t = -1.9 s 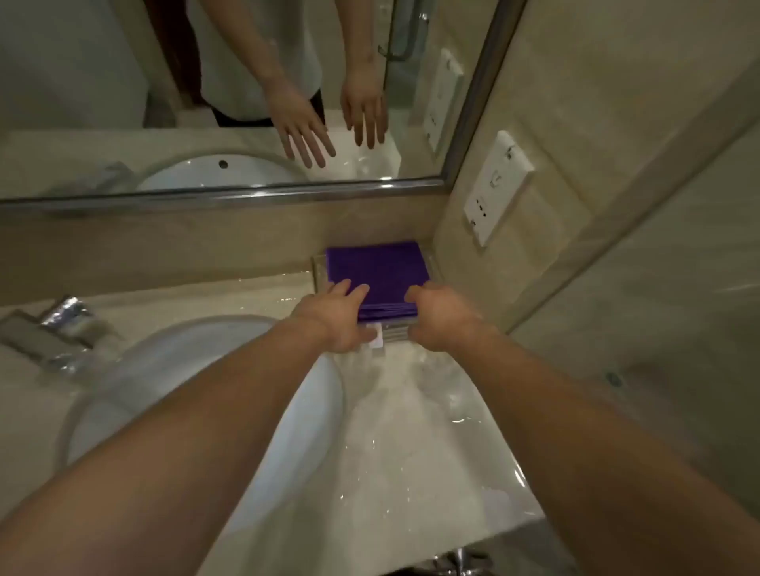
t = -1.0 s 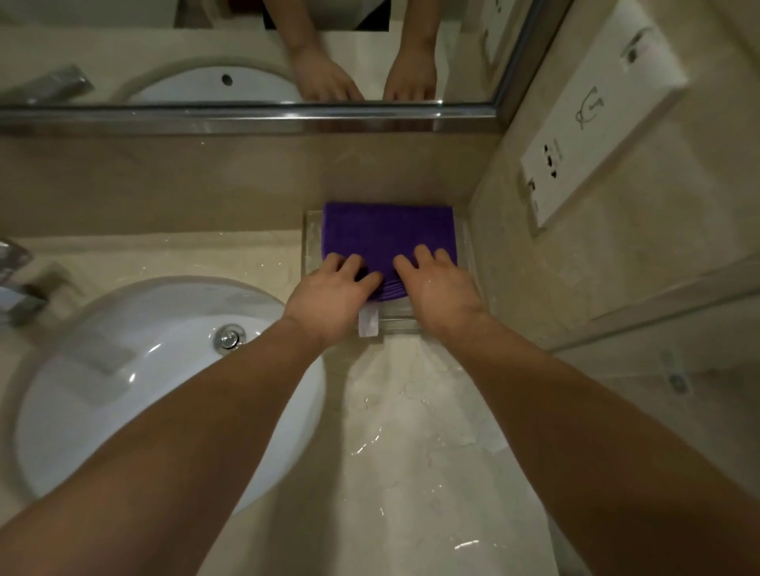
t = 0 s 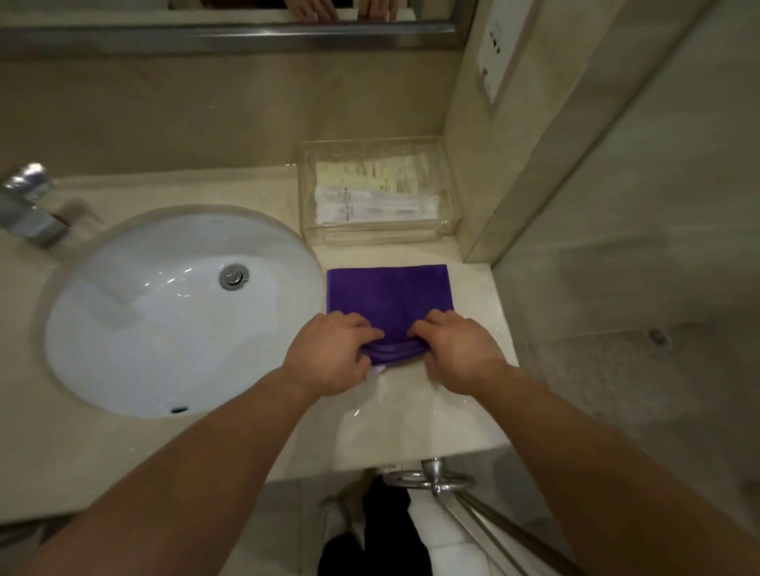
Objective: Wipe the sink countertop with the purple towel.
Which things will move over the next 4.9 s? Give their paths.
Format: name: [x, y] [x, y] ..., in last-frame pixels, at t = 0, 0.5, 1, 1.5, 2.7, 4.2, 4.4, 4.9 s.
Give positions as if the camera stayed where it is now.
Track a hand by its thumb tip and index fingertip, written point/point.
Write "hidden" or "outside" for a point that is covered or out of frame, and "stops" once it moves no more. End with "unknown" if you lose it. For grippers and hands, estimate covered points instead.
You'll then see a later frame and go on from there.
purple towel: [389, 311] [389, 308] [386, 280] [384, 345] [429, 355] [438, 422] [401, 420] [228, 448]
left hand: [369, 349]/[382, 331] [381, 301]/[373, 271] [382, 268]/[374, 238] [379, 337]/[373, 298] [431, 341]/[420, 297] [436, 414]/[430, 368] [398, 411]/[391, 365] [215, 444]/[205, 397]
right hand: [426, 351]/[412, 332] [396, 288]/[397, 262] [392, 261]/[394, 236] [389, 328]/[393, 293] [439, 331]/[439, 297] [446, 416]/[452, 366] [407, 409]/[413, 361] [222, 438]/[231, 387]

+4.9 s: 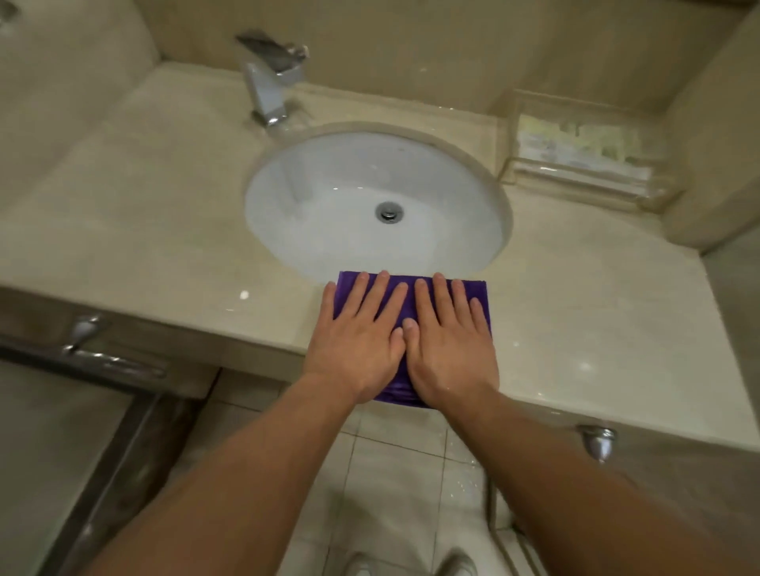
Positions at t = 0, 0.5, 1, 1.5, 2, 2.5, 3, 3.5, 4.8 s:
purple towel: [407, 333] [243, 303] [186, 247] [187, 158] [195, 91] [197, 87] [176, 116] [186, 138] [188, 91]
left hand: [401, 320]/[400, 274] [231, 287]/[232, 248] [168, 228]/[168, 192] [179, 139]/[176, 112] [184, 69]/[192, 58] [186, 65]/[193, 54] [154, 90]/[165, 75] [174, 131]/[178, 127] [178, 53]/[180, 34]
right hand: [412, 315]/[424, 275] [244, 283]/[260, 245] [185, 222]/[194, 187] [183, 132]/[198, 118] [192, 66]/[207, 57] [197, 71]/[207, 67] [184, 117]/[202, 118] [186, 131]/[207, 126] [177, 61]/[195, 56]

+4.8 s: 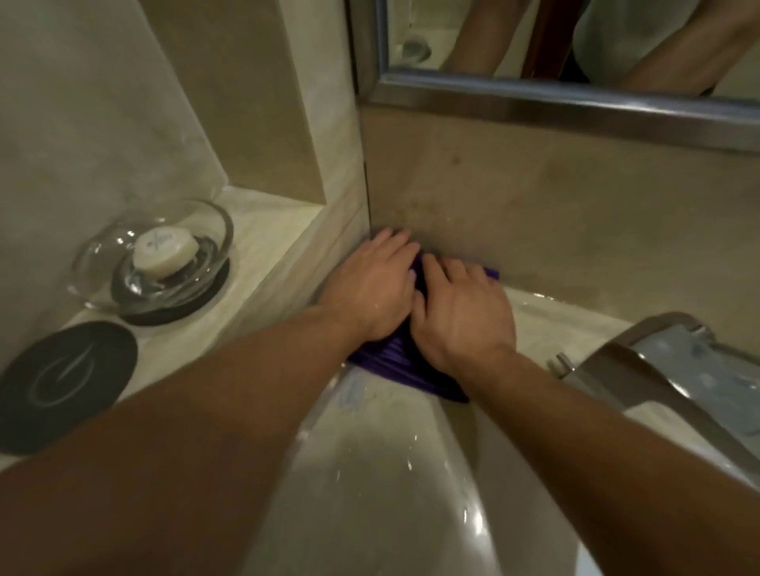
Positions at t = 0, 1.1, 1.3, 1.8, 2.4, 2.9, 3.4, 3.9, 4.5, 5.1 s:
purple towel: [416, 323] [345, 560] outside outside outside outside [404, 431] [395, 410] outside outside
left hand: [414, 271]/[415, 234] [341, 541]/[343, 454] outside/[303, 570] outside outside outside [375, 381]/[379, 304] [392, 392]/[395, 337] outside/[296, 533] outside
right hand: [417, 289]/[429, 263] [340, 567]/[363, 474] outside outside outside outside [442, 403]/[443, 331] [403, 388]/[415, 338] outside/[318, 543] outside

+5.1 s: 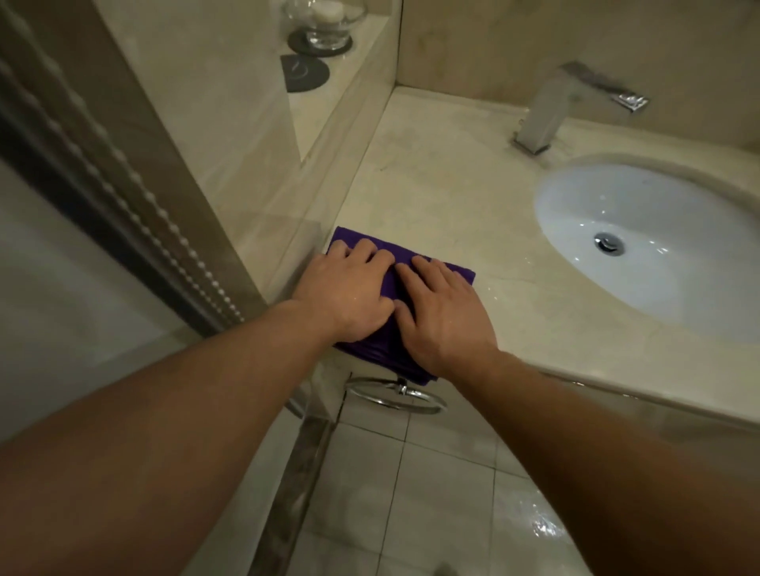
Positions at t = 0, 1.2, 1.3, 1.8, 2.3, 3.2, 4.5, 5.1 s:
purple towel: [393, 303] [491, 233] [484, 236] [501, 281] [645, 377] outside outside [712, 194]
left hand: [390, 291]/[389, 251] [504, 184]/[495, 158] [497, 192]/[486, 169] [521, 234]/[504, 206] [695, 347]/[667, 301] outside outside [706, 165]/[714, 175]
right hand: [394, 296]/[401, 263] [521, 180]/[511, 170] [514, 189]/[499, 194] [533, 237]/[522, 217] [710, 363]/[687, 323] outside outside [723, 159]/[707, 179]

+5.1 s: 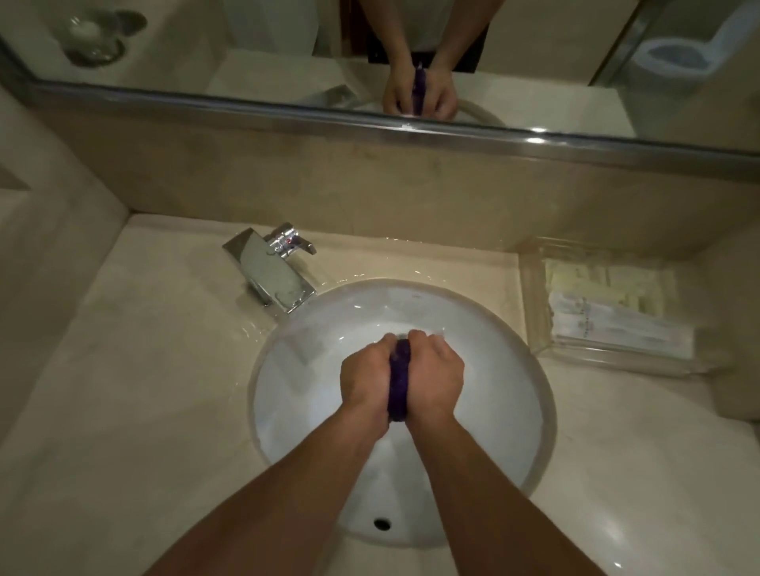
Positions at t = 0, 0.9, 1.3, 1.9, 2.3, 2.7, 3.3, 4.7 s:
purple towel: [400, 380] [395, 388] [393, 387] [448, 432] outside outside outside outside
left hand: [399, 341]/[408, 351] [392, 337]/[393, 368] [375, 337]/[383, 368] [406, 334]/[401, 391] [566, 543]/[528, 500] [599, 543]/[557, 481] [578, 575]/[569, 507] outside
right hand: [411, 337]/[404, 354] [411, 349]/[406, 370] [401, 345]/[391, 359] [454, 407]/[478, 414] outside/[667, 574] [723, 541]/[705, 507] [597, 575]/[587, 511] outside

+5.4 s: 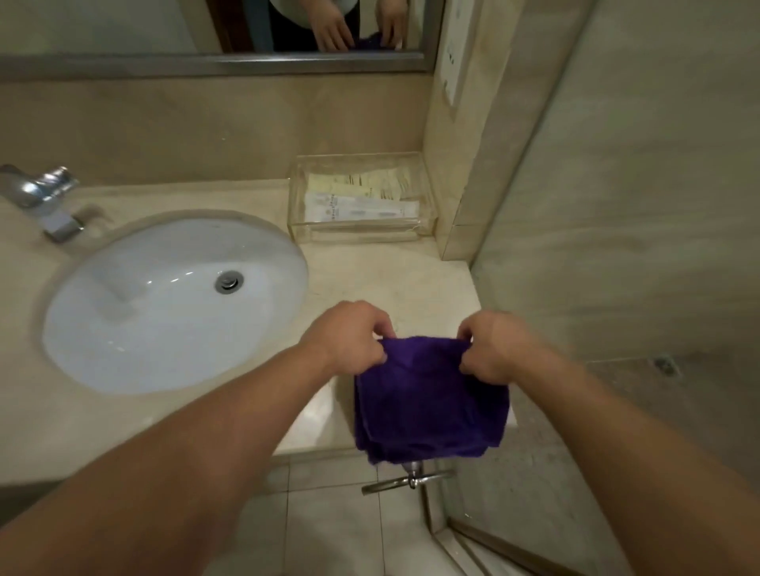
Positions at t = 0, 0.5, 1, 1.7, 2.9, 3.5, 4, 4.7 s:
purple towel: [427, 397] [420, 334] [421, 331] [414, 369] outside outside outside outside
left hand: [379, 354]/[393, 343] [395, 344]/[390, 339] [424, 309]/[419, 285] [419, 345]/[416, 318] outside outside outside outside
right hand: [467, 358]/[458, 346] [472, 381]/[465, 368] [442, 309]/[439, 292] [425, 356]/[443, 332] outside outside outside outside/[9, 194]

